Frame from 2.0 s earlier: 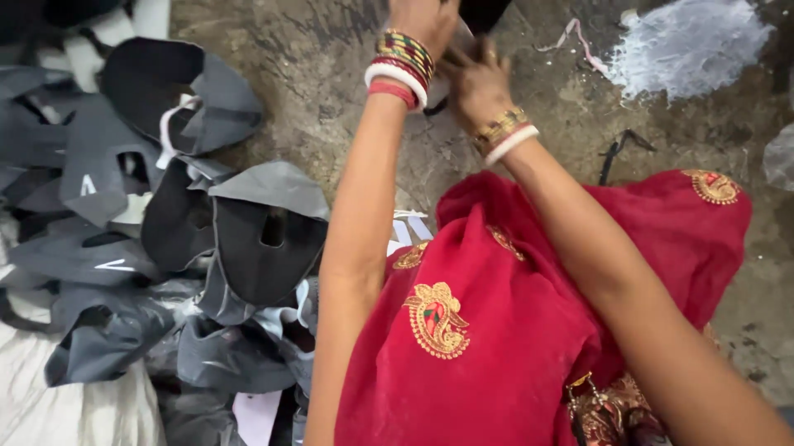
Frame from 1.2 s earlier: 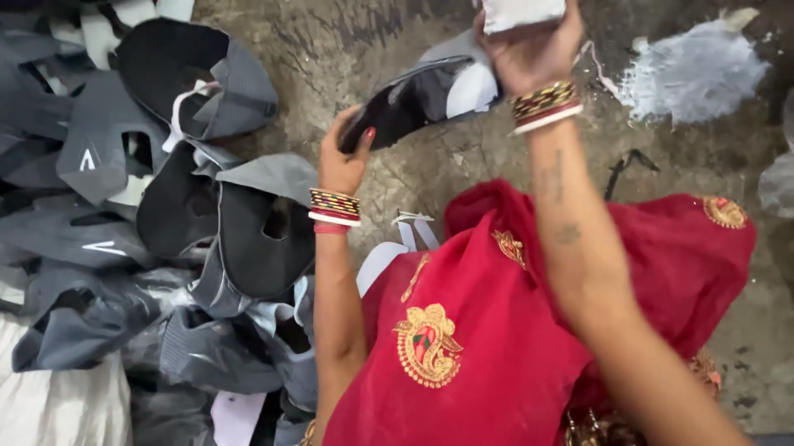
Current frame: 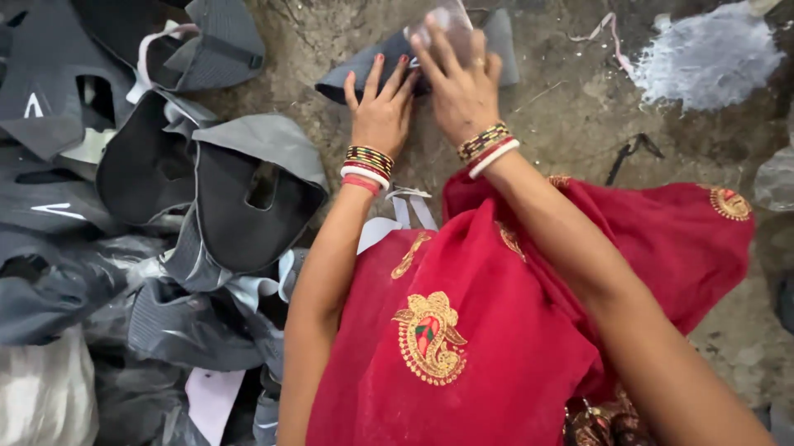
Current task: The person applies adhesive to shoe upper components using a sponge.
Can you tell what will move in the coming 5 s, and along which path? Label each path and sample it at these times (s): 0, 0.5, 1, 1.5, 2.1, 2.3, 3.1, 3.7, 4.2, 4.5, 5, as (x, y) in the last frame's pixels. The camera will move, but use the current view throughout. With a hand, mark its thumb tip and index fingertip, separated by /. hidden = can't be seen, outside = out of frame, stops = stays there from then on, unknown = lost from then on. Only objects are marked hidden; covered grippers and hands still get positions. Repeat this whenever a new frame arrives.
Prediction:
brown and white sponge block: (444, 31) (499, 21) (517, 56) (483, 23) (433, 34) (449, 54) (645, 44) (784, 75) (695, 62) (711, 55) (516, 100)
grey shoe upper with black lining: (409, 62) (412, 68) (413, 60) (427, 60) (419, 73) (432, 54) hidden hidden hidden hidden hidden
grey shoe upper with black lining: (258, 188) (258, 188) (258, 188) (258, 188) (258, 188) (258, 188) (258, 188) (308, 193) (458, 31) (433, 30) (451, 40)
left hand: (414, 101)/(417, 74) (416, 106)/(414, 74) (407, 85)/(405, 71) (400, 73)/(393, 62) (391, 101)/(400, 68) (401, 105)/(404, 68) (597, 75)/(609, 40) (302, 144)/(299, 117) (414, 52)/outside (461, 51)/(420, 20) (423, 29)/(419, 7)
right hand: (442, 69)/(423, 21) (482, 61)/(477, 6) (504, 83)/(517, 28) (482, 51)/outside (443, 89)/(414, 52) (455, 99)/(425, 61) (645, 69)/(674, 13) (741, 82)/outside (694, 83)/(723, 29) (716, 67)/(758, 13) (546, 116)/(519, 66)

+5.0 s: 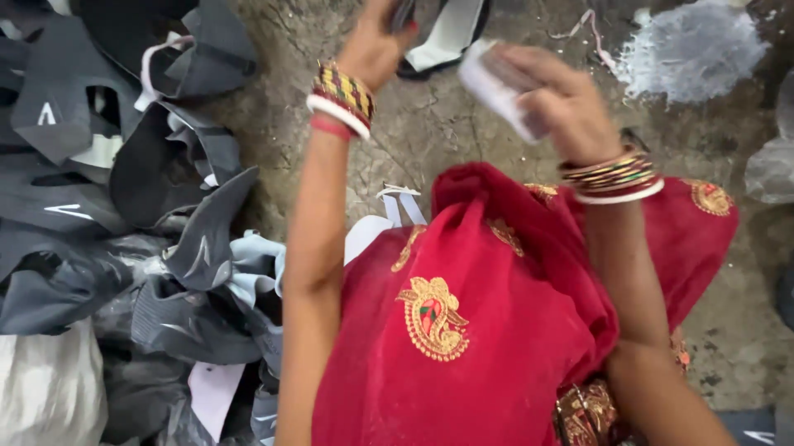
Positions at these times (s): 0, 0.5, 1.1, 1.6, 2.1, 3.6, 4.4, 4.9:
brown and white sponge block: (502, 87) (447, 46) (425, 39) (407, 34) (407, 43) hidden hidden (407, 45)
grey shoe upper with black lining: (440, 31) (433, 24) (446, 34) (381, 48) (385, 47) outside (406, 49) (360, 93)
left hand: (414, 22)/(410, 1) (409, 65)/(406, 38) (394, 77)/(396, 46) (372, 65)/(362, 50) (375, 72)/(369, 53) outside (361, 86)/(351, 55) (355, 144)/(373, 103)
right hand: (531, 102)/(504, 54) (437, 75)/(433, 63) (437, 53)/(437, 14) (391, 72)/(366, 36) (392, 88)/(381, 52) (434, 49)/(424, 23) unknown

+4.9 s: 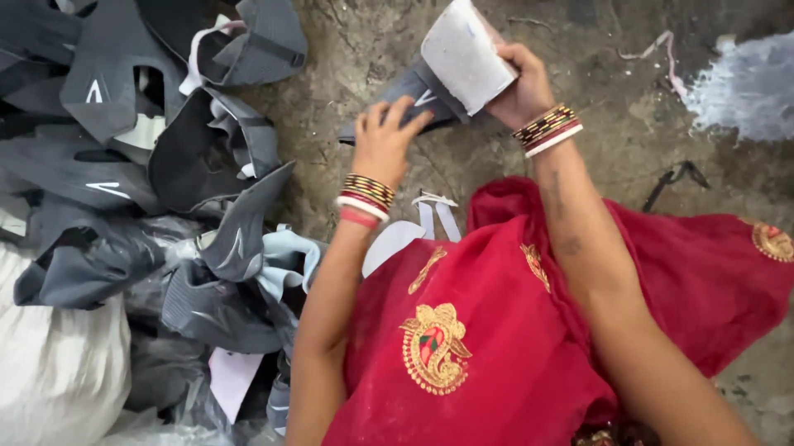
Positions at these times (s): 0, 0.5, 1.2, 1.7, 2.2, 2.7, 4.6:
brown and white sponge block: (469, 56) (473, 44) (513, 53) (515, 30) (554, 37) (463, 18) (680, 94)
grey shoe upper with black lining: (416, 99) (422, 92) (430, 88) (436, 91) (457, 69) (432, 96) hidden
left hand: (401, 149)/(426, 110) (440, 147)/(440, 100) (427, 129)/(436, 103) (429, 126)/(429, 102) (421, 88)/(416, 68) (419, 114)/(425, 81) (425, 70)/(412, 30)
right hand: (506, 37)/(471, 32) (484, 41)/(467, 12) (503, 95)/(488, 51) (499, 44)/(500, 14) (555, 45)/outside (440, 49)/(427, 24) (697, 102)/(693, 84)

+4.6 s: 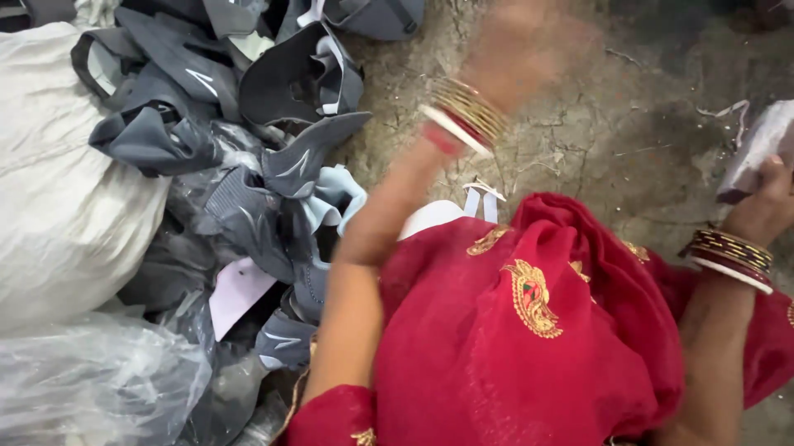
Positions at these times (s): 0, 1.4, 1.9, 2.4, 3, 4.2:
brown and white sponge block: (759, 151) hidden hidden hidden outside (616, 72)
grey shoe upper with black lining: hidden (532, 63) (566, 74) (574, 44) (626, 94) (563, 75)
left hand: (560, 49)/(565, 9) (481, 77)/(451, 38) (542, 136)/(524, 106) (557, 25)/(551, 28) (620, 52)/(613, 35) (538, 92)/(537, 71)

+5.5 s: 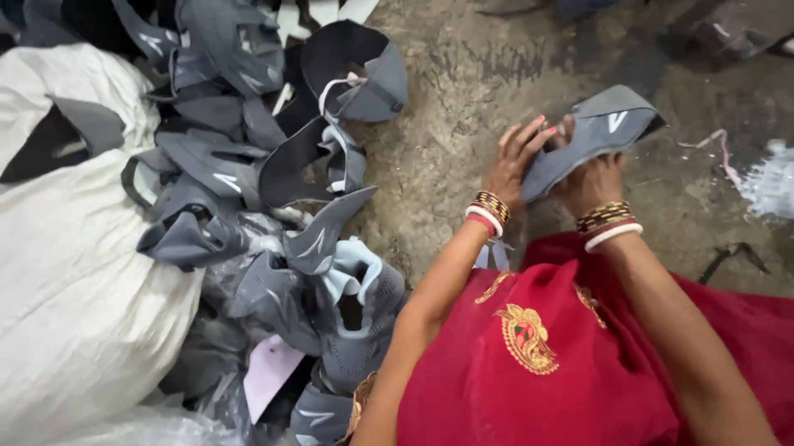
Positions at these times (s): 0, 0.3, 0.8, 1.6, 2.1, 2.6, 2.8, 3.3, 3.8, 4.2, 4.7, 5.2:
brown and white sponge block: (551, 127) (551, 134) (573, 97) (571, 121) (748, 71) (550, 89) (560, 91) (547, 110) (606, 103) (584, 110) (691, 105) (540, 63)
grey shoe upper with black lining: (593, 134) (588, 84) (611, 60) (598, 82) (527, 114) (491, 132) (496, 130) (499, 140) (519, 135) (506, 135) (539, 103) (511, 128)
left hand: (541, 170)/(549, 128) (554, 95)/(568, 64) (588, 57)/(584, 33) (569, 88)/(577, 58) (495, 137)/(490, 116) (496, 167)/(501, 134) (516, 184)/(516, 145) (504, 174)/(516, 152) (507, 172)/(512, 152) (505, 168)/(506, 144) (497, 117)/(496, 105) (482, 146)/(495, 123)
right hand: (550, 175)/(554, 137) (523, 170)/(518, 151) (541, 137)/(536, 111) (556, 152)/(546, 123) outside/(751, 47) (580, 84)/(550, 75) (586, 85)/(560, 74) (534, 151)/(522, 115) (592, 130)/(595, 91) (576, 144)/(564, 107) (676, 117)/(709, 70) (533, 100)/(517, 70)

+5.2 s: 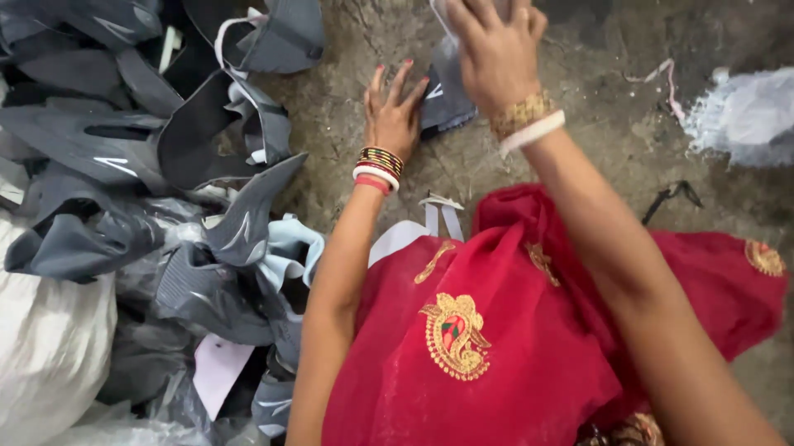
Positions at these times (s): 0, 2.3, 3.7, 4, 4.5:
brown and white sponge block: (471, 12) hidden (773, 115) stops
grey shoe upper with black lining: (87, 146) (55, 205) (488, 95) (493, 88) (557, 92)
left hand: (417, 112)/(429, 84) (95, 149)/(84, 157) (545, 140)/(509, 51) (503, 175)/(487, 194) (505, 122)/(492, 81)
right hand: (468, 57)/(447, 19) (699, 127)/(663, 112) (562, 81)/(613, 35) (573, 99)/(589, 77) (554, 109)/(583, 78)

